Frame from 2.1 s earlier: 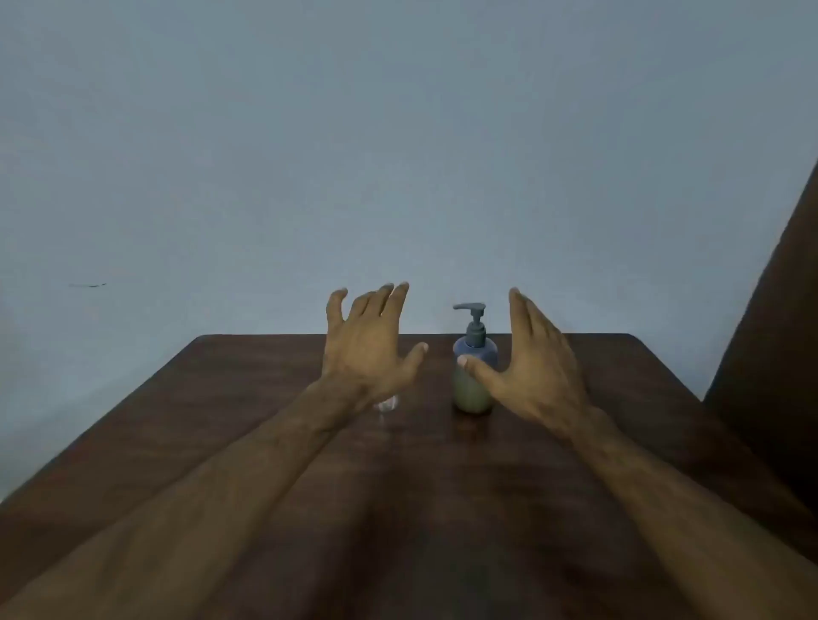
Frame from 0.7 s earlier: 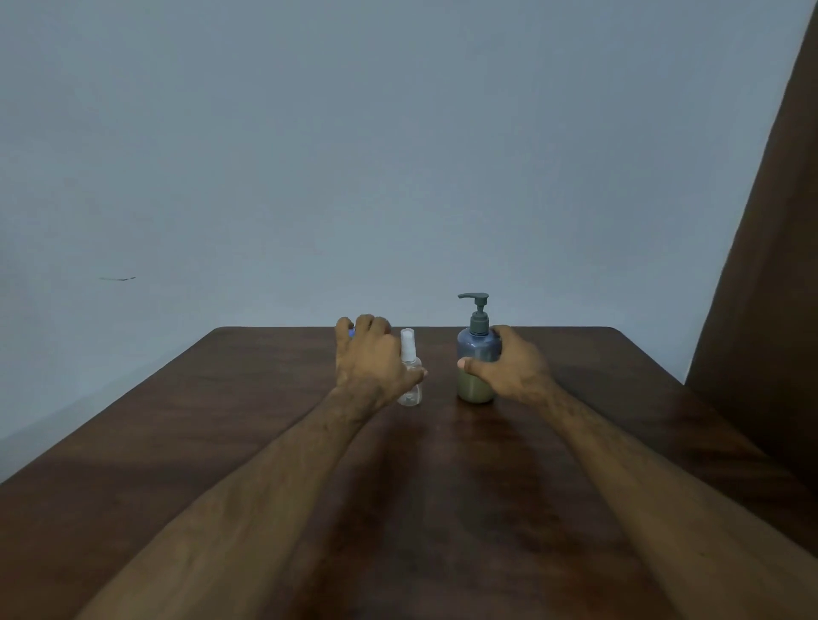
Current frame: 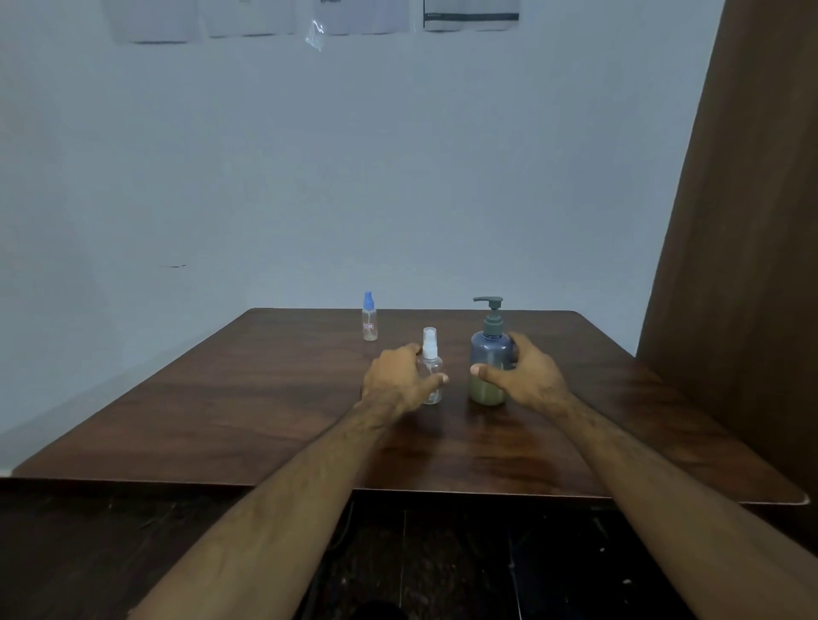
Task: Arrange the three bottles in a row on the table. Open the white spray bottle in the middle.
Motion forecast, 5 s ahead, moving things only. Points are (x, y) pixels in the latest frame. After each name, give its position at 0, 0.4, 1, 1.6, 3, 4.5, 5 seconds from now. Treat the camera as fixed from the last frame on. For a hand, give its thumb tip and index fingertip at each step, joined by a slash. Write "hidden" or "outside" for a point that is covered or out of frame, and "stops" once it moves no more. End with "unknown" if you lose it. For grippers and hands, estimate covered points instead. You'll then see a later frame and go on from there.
small spray bottle with blue cap: (369, 318) (369, 318) (370, 314) (368, 361) stops
left hand: (448, 375)/(422, 363) (370, 334)/(363, 323) (385, 321)/(366, 312) (381, 372)/(369, 360) (450, 394)/(427, 380) (444, 393)/(435, 378) (437, 394)/(431, 383)
right hand: (472, 368)/(499, 338) (480, 366)/(523, 324) (465, 370)/(491, 312) (478, 372)/(511, 324) (418, 361)/(433, 366) (440, 353)/(426, 326) (413, 359)/(421, 346)

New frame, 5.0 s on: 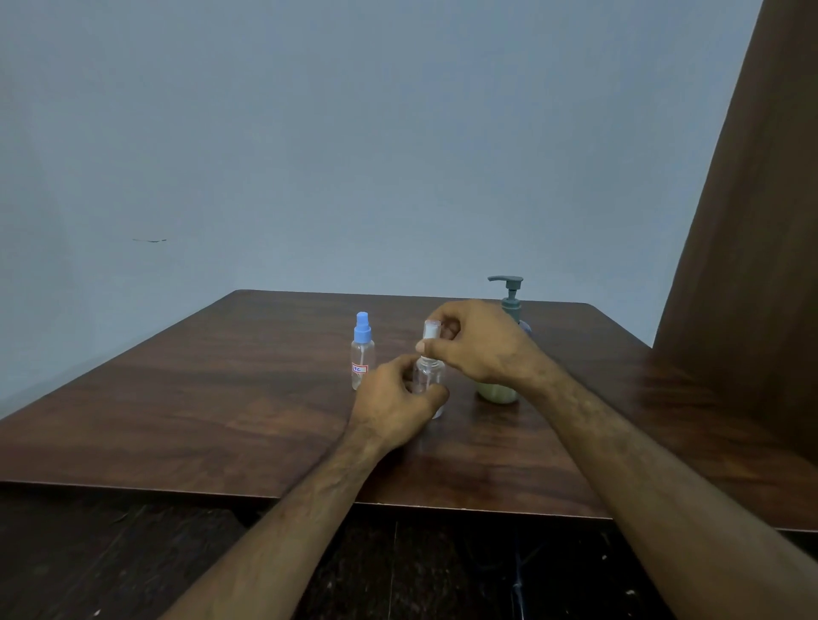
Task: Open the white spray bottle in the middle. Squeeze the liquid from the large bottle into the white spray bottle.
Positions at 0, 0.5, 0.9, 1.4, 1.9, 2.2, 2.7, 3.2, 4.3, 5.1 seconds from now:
large blue-green pump bottle: (504, 353) (504, 353) (504, 353) (504, 353) (504, 353) (508, 375) (528, 381) (532, 386) (529, 390) (531, 394)
clear plastic spray bottle: (429, 386) (422, 378) (420, 377) (422, 375) (425, 375) (429, 373) (446, 376) stops
white spray cap with dip tube: (431, 336) (474, 281) (452, 383) (443, 380) stops
left hand: (443, 388)/(436, 375) (438, 385)/(430, 377) (435, 385)/(426, 382) (436, 382)/(428, 364) (441, 384)/(431, 372) (441, 383)/(436, 368) (459, 381)/(454, 350) (462, 377)/(453, 345) (469, 383)/(458, 351) (468, 384)/(456, 347)
right hand: (415, 345)/(425, 331) (482, 273)/(472, 258) (449, 386)/(442, 372) (502, 324)/(520, 329) (473, 342)/(504, 286) (479, 352)/(493, 324) (487, 287)/(486, 355) (470, 302)/(485, 360) (476, 311)/(487, 362) (469, 311)/(495, 362)

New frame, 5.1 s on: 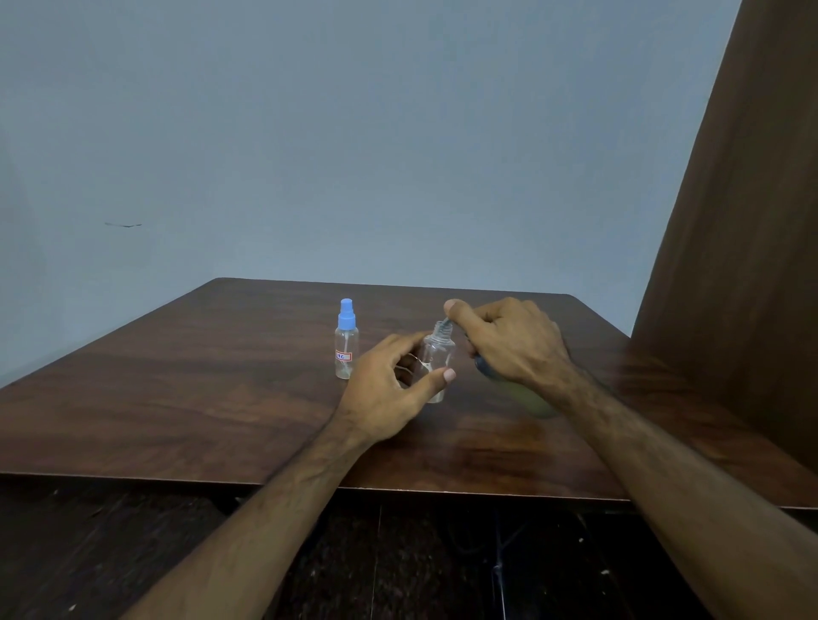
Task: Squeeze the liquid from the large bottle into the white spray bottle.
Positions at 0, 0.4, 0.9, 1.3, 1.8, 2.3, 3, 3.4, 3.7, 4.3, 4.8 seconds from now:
left hand: (452, 369)/(440, 333) (454, 374)/(437, 333) (456, 377)/(437, 331) (455, 375)/(436, 332) (456, 378)/(439, 334) (456, 375)/(440, 338) (433, 368)/(442, 339) stops
right hand: (454, 297)/(479, 349) (452, 297)/(484, 349) (456, 298)/(483, 349) (453, 297)/(483, 350) (459, 297)/(485, 346) (459, 299)/(485, 347) (459, 297)/(486, 345) (464, 299)/(489, 343) (463, 300)/(491, 347) (473, 297)/(493, 342) (465, 294)/(491, 344)

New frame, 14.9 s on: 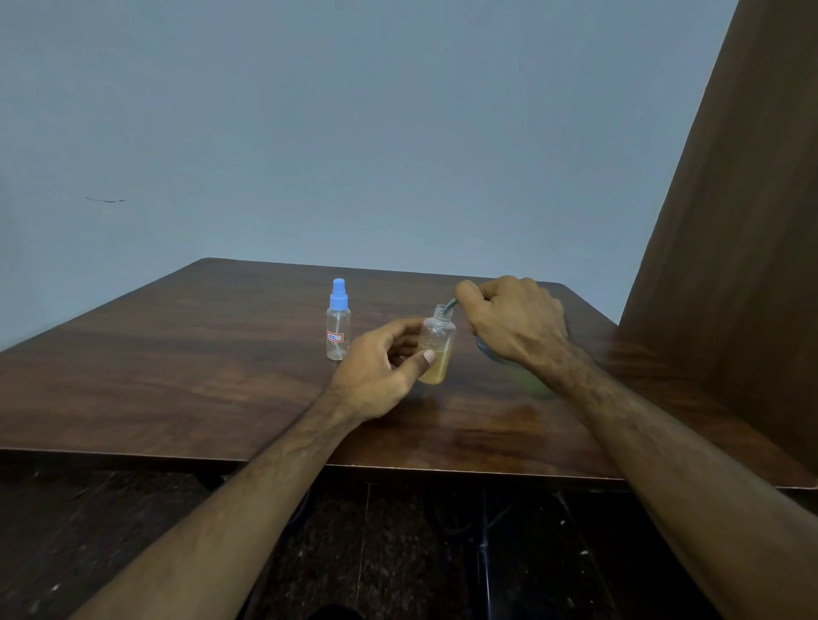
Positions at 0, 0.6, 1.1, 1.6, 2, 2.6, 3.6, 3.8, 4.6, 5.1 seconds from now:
clear plastic spray bottle: (436, 349) (436, 348) (436, 349) (437, 353) (436, 359) stops
left hand: (429, 353)/(430, 322) (429, 353)/(429, 322) (431, 353)/(430, 321) (433, 359)/(430, 331) (435, 367)/(435, 326) (433, 370)/(434, 341) stops
right hand: (465, 281)/(482, 325) (461, 278)/(485, 326) (463, 281)/(487, 327) (461, 285)/(487, 330) (454, 290)/(491, 335) stops

